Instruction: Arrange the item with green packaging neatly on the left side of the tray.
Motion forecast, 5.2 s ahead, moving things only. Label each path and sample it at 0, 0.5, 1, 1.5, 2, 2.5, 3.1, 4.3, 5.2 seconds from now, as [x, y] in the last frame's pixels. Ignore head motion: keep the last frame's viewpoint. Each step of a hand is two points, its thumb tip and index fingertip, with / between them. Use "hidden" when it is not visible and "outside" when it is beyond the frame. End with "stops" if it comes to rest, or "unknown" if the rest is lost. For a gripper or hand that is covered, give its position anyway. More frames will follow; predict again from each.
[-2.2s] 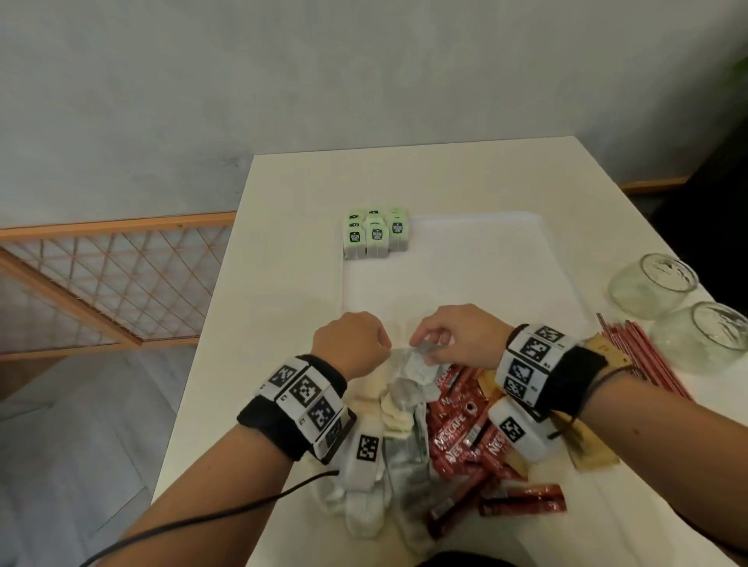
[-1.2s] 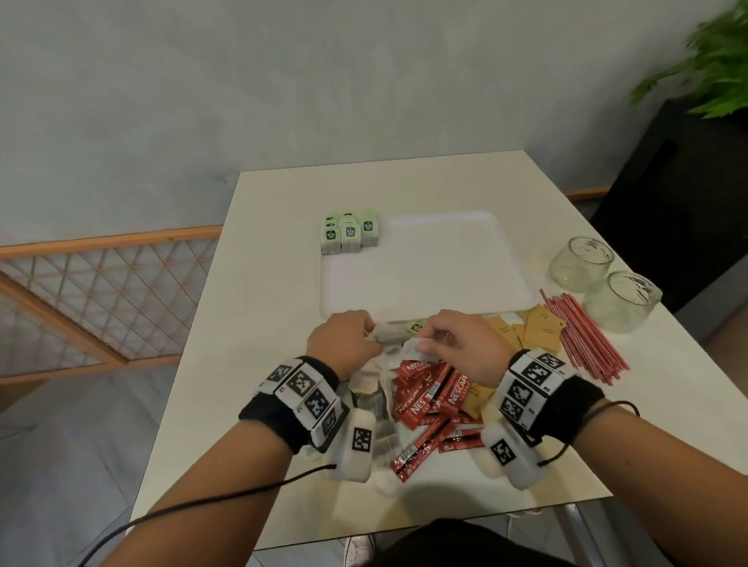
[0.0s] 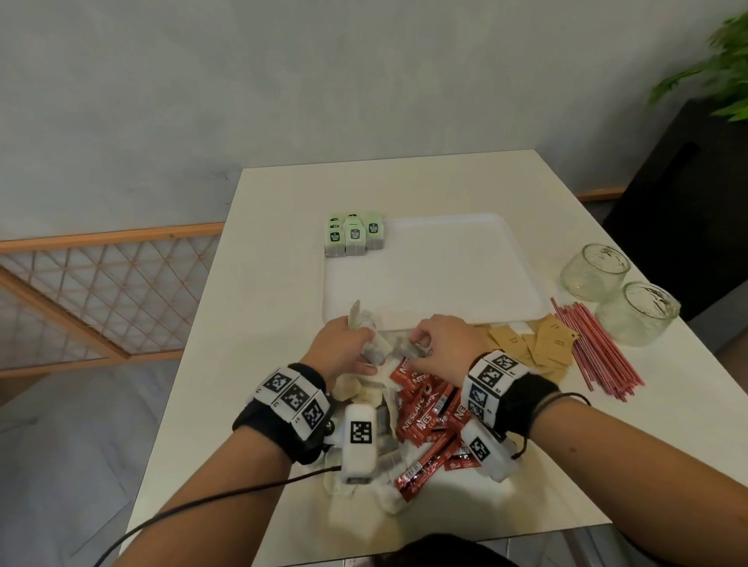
bunch of tea bags: [368, 333] [367, 310] [356, 277] [334, 266] [338, 258] [339, 265] [346, 264] [299, 264] [326, 271]
green-tagged tea bag: [409, 348] [392, 316] [376, 280] [375, 242] [371, 234] stops
green-tagged tea bag: hidden hidden hidden hidden hidden [361, 277] [369, 275] [334, 249] [333, 248]
left hand: [372, 334]/[376, 334] [382, 301]/[391, 317] [379, 287]/[380, 280] [340, 264]/[343, 270] [345, 256]/[348, 256] [350, 259]/[355, 263] [369, 263]/[376, 265] [311, 261]/[316, 267] [336, 263]/[338, 265]
right hand: [406, 362]/[411, 344] [403, 323]/[387, 314] [380, 270]/[382, 271] [385, 234]/[383, 235] [380, 227]/[379, 221] [367, 280]/[363, 268] [375, 277]/[369, 264] [334, 237]/[333, 239] [364, 240]/[374, 247]

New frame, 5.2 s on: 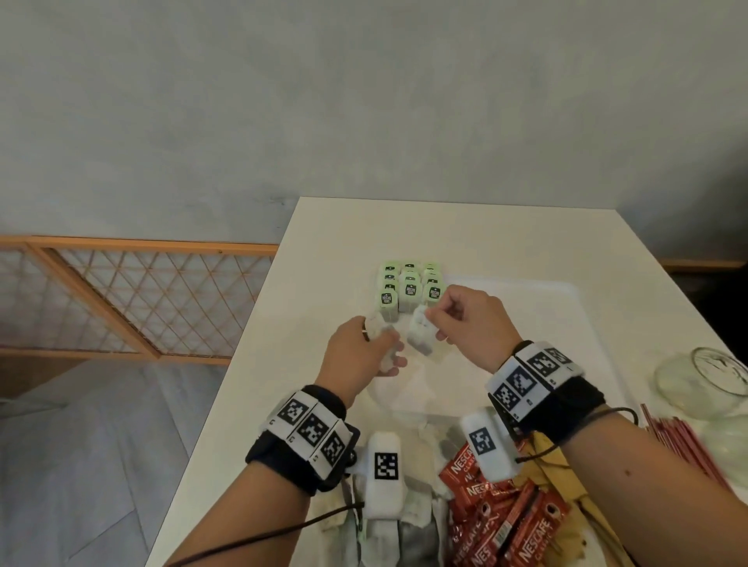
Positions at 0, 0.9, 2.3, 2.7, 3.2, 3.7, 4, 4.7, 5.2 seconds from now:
bunch of tea bags: [381, 339] [383, 337] [399, 331] [401, 324] [388, 328] hidden hidden hidden hidden
green-tagged tea bag: [422, 330] [419, 339] [409, 302] stops
green-tagged tea bag: hidden hidden [429, 313] [426, 332] [440, 329] [431, 308] stops
green-tagged tea bag: hidden hidden hidden hidden hidden [386, 318] [398, 317] [415, 315] [403, 327]
left hand: [394, 332]/[395, 333] [399, 339]/[403, 335] [408, 323]/[418, 328] [416, 329]/[421, 327] [393, 331]/[399, 334] [393, 317]/[398, 321] [402, 317]/[416, 317] [430, 315]/[411, 304] [390, 324]/[388, 322]
right hand: [429, 311]/[440, 321] [423, 323]/[425, 325] [430, 321]/[438, 314] [451, 335]/[439, 331] [447, 316]/[447, 317] [439, 295]/[439, 297] [417, 291]/[420, 291] [421, 295]/[431, 304] [409, 319]/[411, 320]

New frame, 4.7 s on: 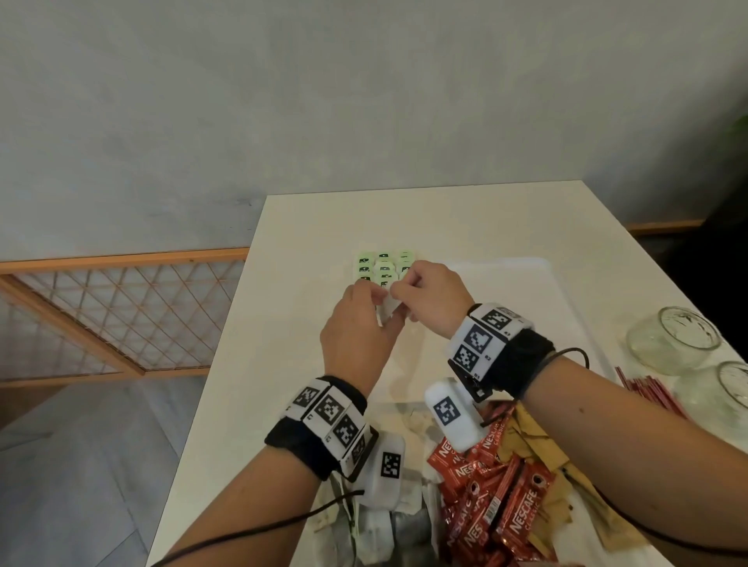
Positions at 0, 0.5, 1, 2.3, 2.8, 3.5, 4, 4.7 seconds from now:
green-tagged tea bag: [388, 306] [381, 320] [364, 308] stops
green-tagged tea bag: hidden hidden hidden [413, 488] [420, 483] [440, 468] [432, 441] [416, 351]
small bunch of tea bags: hidden hidden hidden [372, 464] [385, 425] [381, 497] [395, 407] [373, 354]
left hand: [404, 304]/[384, 295] [367, 317]/[364, 315] [366, 319]/[352, 309] [374, 497]/[380, 455] [389, 418]/[373, 419] [388, 517]/[386, 471] [412, 413]/[402, 396] [382, 358]/[385, 357]
right hand: [393, 285]/[404, 293] [385, 310]/[388, 311] [374, 300]/[376, 300] [407, 495]/[417, 483] [418, 482]/[422, 462] [433, 463]/[441, 450] [431, 431]/[430, 429] [415, 342]/[421, 332]

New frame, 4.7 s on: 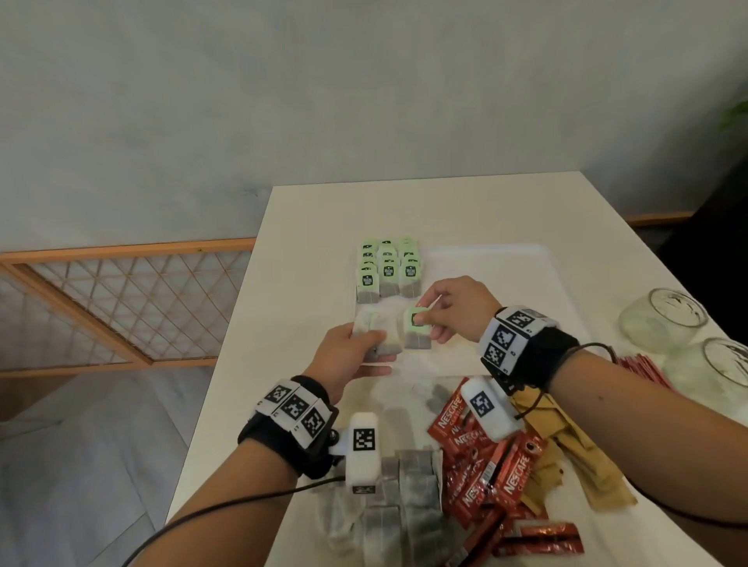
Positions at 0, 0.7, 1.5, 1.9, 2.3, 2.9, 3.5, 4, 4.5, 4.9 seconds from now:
green-tagged tea bag: [417, 327] [389, 285] hidden hidden [389, 279] stops
small bunch of tea bags: [376, 331] [352, 306] [378, 293] [372, 286] [353, 306] [353, 303] [379, 304] [387, 308] [354, 318] [332, 310]
green-tagged tea bag: hidden hidden [400, 302] [396, 296] [416, 315] [412, 286] [414, 277] stops
green-tagged tea bag: hidden hidden hidden hidden hidden hidden [400, 291] [397, 302] [398, 316] [369, 299]
left hand: [385, 334]/[388, 334] [360, 304]/[360, 305] [395, 299]/[397, 300] [386, 296]/[392, 298] [368, 302]/[369, 308] [349, 298]/[365, 300] [395, 308]/[393, 302] [409, 309]/[408, 315] [367, 309]/[370, 316] [325, 304]/[338, 302]
right hand: [416, 319]/[422, 310] [386, 279]/[391, 274] [398, 284]/[405, 292] [402, 280]/[400, 272] [420, 298]/[421, 303] [411, 271]/[415, 269] [409, 285]/[414, 290] [410, 295]/[410, 307] [400, 298]/[398, 301] [370, 281]/[370, 286]

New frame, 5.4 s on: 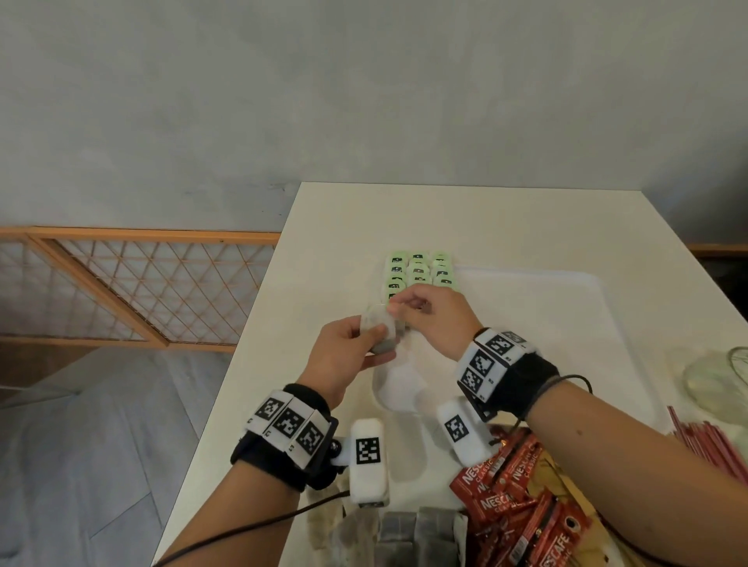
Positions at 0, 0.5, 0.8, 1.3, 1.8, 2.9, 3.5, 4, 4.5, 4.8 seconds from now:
green-tagged tea bag: hidden [440, 331] [435, 340] [430, 340] [419, 322] hidden [418, 312] stops
green-tagged tea bag: hidden [392, 322] [411, 325] [399, 325] [361, 328] [424, 329] [446, 343] [441, 324] [443, 316] [443, 316]
left hand: [382, 329]/[392, 328] [408, 321]/[410, 327] [428, 333]/[428, 345] [416, 335]/[422, 337] [363, 319]/[379, 325] [453, 341]/[433, 323] [418, 329]/[420, 319] [407, 324]/[411, 312] [418, 449]/[418, 422] outside/[414, 494]
right hand: [391, 306]/[391, 303] [447, 322]/[455, 329] [437, 321]/[435, 335] [430, 321]/[431, 322] [423, 309]/[422, 308] [439, 316]/[443, 322] [454, 332]/[456, 332] [452, 315]/[457, 313] [437, 451]/[437, 426] outside/[418, 505]

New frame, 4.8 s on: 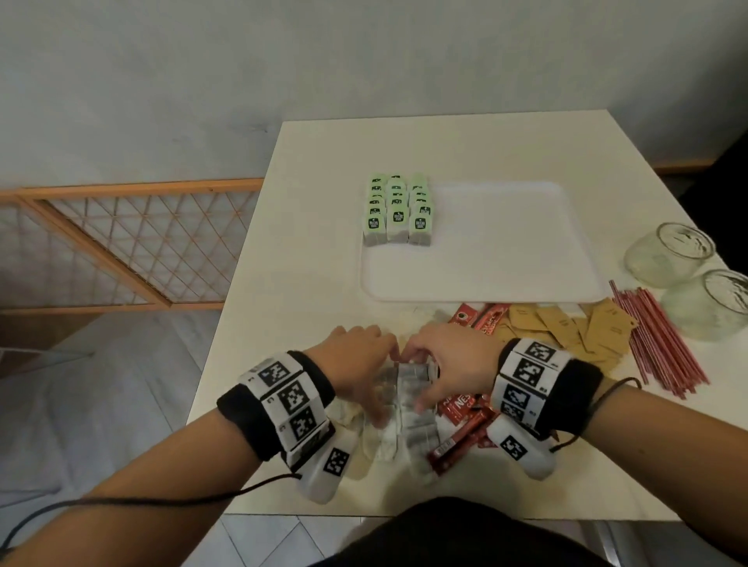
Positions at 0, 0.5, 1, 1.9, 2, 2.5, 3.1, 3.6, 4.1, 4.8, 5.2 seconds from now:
large bunch of tea bags: [397, 403] [402, 375] [407, 318] [420, 286] [419, 286] [405, 282] [397, 253] [351, 239] [349, 241] [393, 240] [403, 238]
green-tagged tea bag: hidden hidden hidden hidden hidden [459, 258] [423, 255] [400, 253] [376, 235] hidden hidden
left hand: [385, 422]/[397, 355] [391, 387]/[396, 364] [391, 320]/[388, 326] [432, 276]/[435, 276] [431, 279]/[434, 277] [418, 280]/[417, 279] [415, 257]/[414, 247] [360, 235]/[363, 234] [355, 229]/[358, 229] [394, 232]/[400, 223] [412, 228]/[409, 239]
right hand: [410, 409]/[400, 360] [420, 374]/[419, 351] [437, 311]/[446, 301] [449, 268]/[436, 274] [449, 270]/[438, 269] [473, 245]/[459, 233] [444, 223]/[435, 217] [408, 238]/[408, 244] [384, 219]/[383, 221] [424, 220]/[435, 232] [425, 205]/[429, 217]

